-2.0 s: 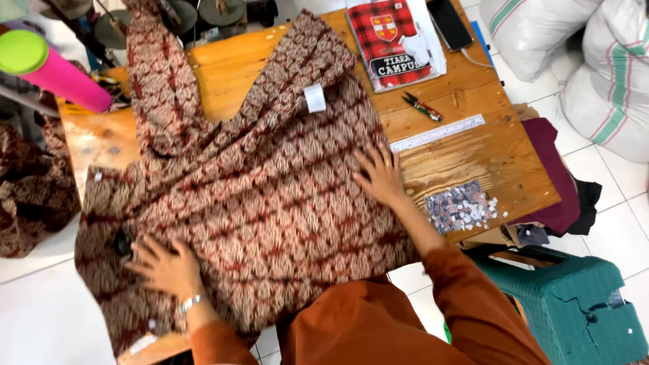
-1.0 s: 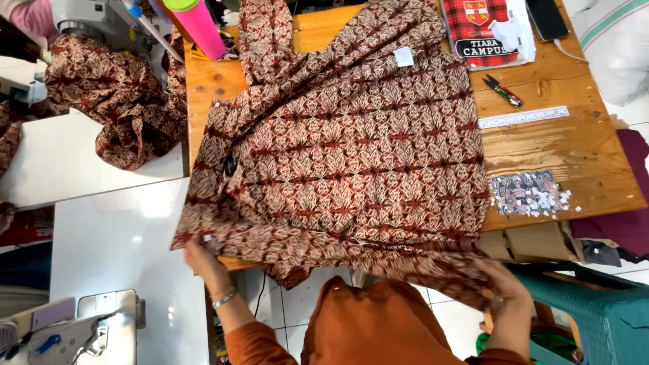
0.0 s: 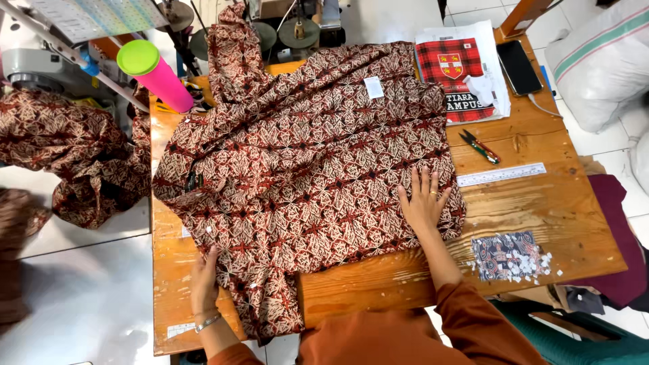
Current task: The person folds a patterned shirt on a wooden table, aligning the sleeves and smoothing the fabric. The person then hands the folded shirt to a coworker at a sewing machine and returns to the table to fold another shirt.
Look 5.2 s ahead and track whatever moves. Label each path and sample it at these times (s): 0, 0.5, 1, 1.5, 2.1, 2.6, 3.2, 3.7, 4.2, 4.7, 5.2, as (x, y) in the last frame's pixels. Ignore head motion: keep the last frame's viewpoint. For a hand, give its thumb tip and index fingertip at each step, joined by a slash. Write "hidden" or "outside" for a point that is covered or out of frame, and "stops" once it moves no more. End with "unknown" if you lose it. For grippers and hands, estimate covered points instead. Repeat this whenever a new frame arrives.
red-brown patterned batik shirt: (314, 174) (312, 172) (313, 177) (328, 188) (318, 241) (326, 237) (321, 222) (314, 210) (324, 215) (331, 239) (327, 229)
left hand: (209, 249)/(210, 247) (184, 269)/(181, 273) (199, 264)/(185, 269) (283, 303)/(278, 287) (234, 299)/(218, 287) (236, 271)/(223, 250) (223, 210)/(209, 207) (223, 214)/(203, 220) (231, 195)/(249, 171) (233, 278)/(229, 266) (265, 228)/(215, 245)
right hand: (400, 188)/(416, 169) (438, 190)/(446, 176) (472, 234)/(476, 239) (473, 255)/(490, 253) (439, 281)/(443, 264) (444, 242)/(456, 218) (445, 144)/(447, 134) (457, 95)/(449, 87) (481, 200)/(481, 194) (489, 234)/(489, 231) (472, 196)/(473, 190)

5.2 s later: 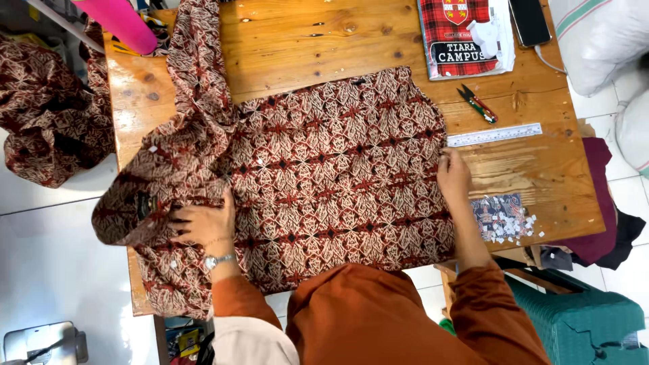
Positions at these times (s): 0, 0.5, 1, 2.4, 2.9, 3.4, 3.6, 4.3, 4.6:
left hand: (230, 192)/(178, 210) (179, 203)/(178, 212) (292, 209)/(289, 196) (305, 210)/(306, 200) (300, 207)/(303, 200) (198, 208)/(179, 216) (186, 209)/(175, 210) (180, 211)/(171, 216) (180, 214)/(168, 211)
right hand: (448, 158)/(450, 151) (463, 161)/(468, 155) (376, 198)/(371, 186) (457, 176)/(460, 175) (453, 183)/(457, 183) (452, 179)/(457, 171) stops

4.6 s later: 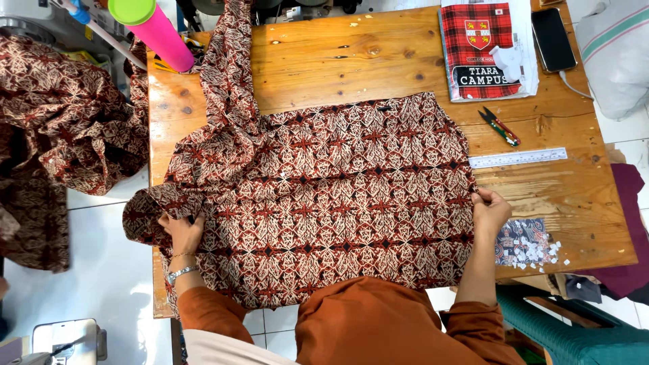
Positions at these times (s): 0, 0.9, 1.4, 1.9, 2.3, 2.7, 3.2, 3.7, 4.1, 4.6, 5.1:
red-brown patterned batik shirt: (318, 205) (317, 207) (304, 207) (282, 228) (253, 257) (296, 277) (317, 260) (291, 238) (299, 156) (315, 153) (320, 162)
left hand: (203, 216)/(191, 212) (201, 213)/(190, 223) (248, 212)/(216, 206) (296, 172)/(277, 152) (244, 242)/(220, 221) (305, 261)/(293, 228) (264, 257)/(259, 231) (153, 190)/(144, 176) (259, 213)/(247, 184) (194, 213)/(198, 223) (216, 214)/(205, 219)
right hand: (474, 195)/(479, 189) (473, 196)/(477, 190) (461, 209)/(469, 197) (363, 329)/(360, 327) (384, 295)/(388, 293) (402, 257)/(412, 247) (398, 214)/(398, 202) (433, 111)/(446, 107) (348, 200)/(356, 168) (313, 190)/(322, 188) (313, 182)/(328, 165)

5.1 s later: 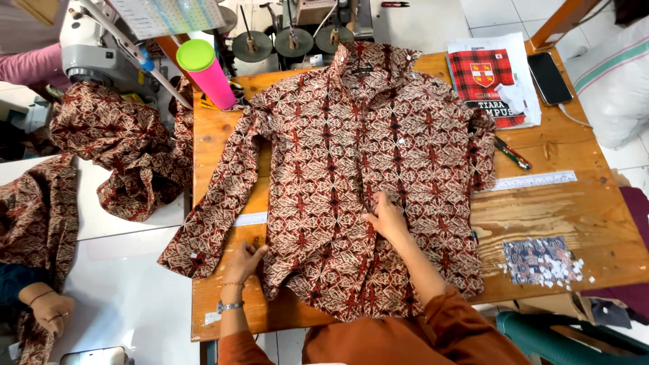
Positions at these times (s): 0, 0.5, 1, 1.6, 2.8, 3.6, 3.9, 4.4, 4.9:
red-brown patterned batik shirt: (365, 193) (354, 186) (353, 184) (357, 161) (359, 170) stops
left hand: (262, 243)/(251, 247) (232, 153)/(228, 151) (252, 209)/(252, 219) (267, 238)/(263, 245) (265, 245)/(258, 248) (336, 254)/(322, 233) (347, 260)/(333, 235) (372, 286)/(366, 253) (374, 302)/(380, 276)
right hand: (362, 212)/(374, 196) (400, 146)/(411, 114) (404, 166)/(420, 145) (360, 216)/(376, 222) (484, 236)/(487, 235) (376, 306)/(379, 299) (459, 323)/(461, 330) (412, 279)/(413, 271) (503, 207)/(512, 210)

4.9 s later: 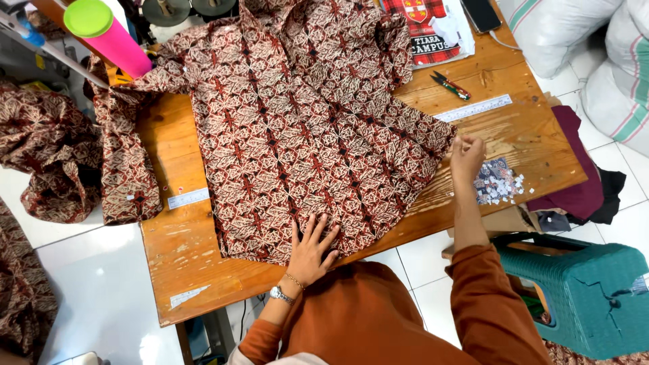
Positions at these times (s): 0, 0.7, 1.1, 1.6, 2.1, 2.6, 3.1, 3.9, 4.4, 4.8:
red-brown patterned batik shirt: (302, 132) (304, 130) (304, 131) (303, 131) (301, 132) (304, 130) (309, 148) (313, 157) (314, 153) (312, 150)
left hand: (338, 252)/(339, 225) (316, 167)/(311, 168) (323, 181)/(312, 175) (323, 181)/(315, 176) (322, 182)/(314, 178) (321, 181)/(313, 175) (321, 162)/(310, 157) (320, 149)/(310, 144) (321, 146)/(313, 136) (315, 141)/(307, 139)
right hand: (449, 139)/(458, 141) (354, 241)/(342, 228) (360, 251)/(348, 242) (348, 256)/(344, 249) (344, 259)/(342, 253) (347, 258)/(343, 253) (353, 277)/(354, 275) (361, 283)/(358, 281) (359, 279)/(361, 278) (359, 281)/(358, 273)

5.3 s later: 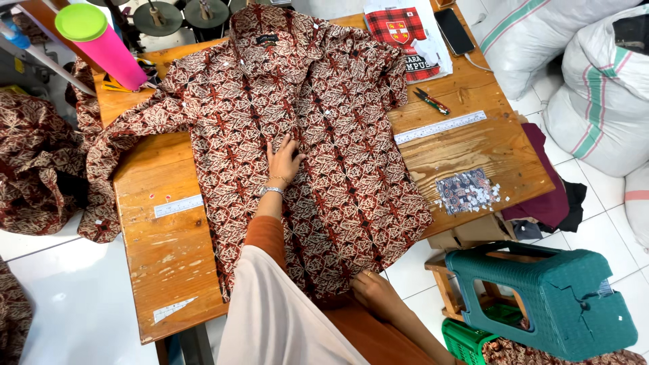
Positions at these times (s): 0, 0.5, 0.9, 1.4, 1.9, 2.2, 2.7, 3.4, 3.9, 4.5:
red-brown patterned batik shirt: (304, 167) (309, 174) (304, 161) (305, 150) (322, 225) (325, 225) (320, 212) (320, 194) (320, 205) (309, 204)
left hand: (304, 154)/(296, 146) (326, 210)/(308, 171) (326, 206)/(309, 165) (322, 194)/(304, 152) (354, 287)/(340, 251) (337, 263)/(337, 251) (305, 142)/(289, 126) (293, 131)/(288, 119) (289, 133)/(287, 124) (293, 129)/(291, 130)
right hand: (355, 293)/(354, 286) (357, 295)/(357, 291) (353, 280)/(352, 275) (352, 267)/(349, 260) (359, 298)/(356, 294) (348, 259)/(340, 250) (433, 132)/(444, 115) (359, 103)/(352, 96) (398, 52)/(391, 55) (467, 137)/(467, 141)

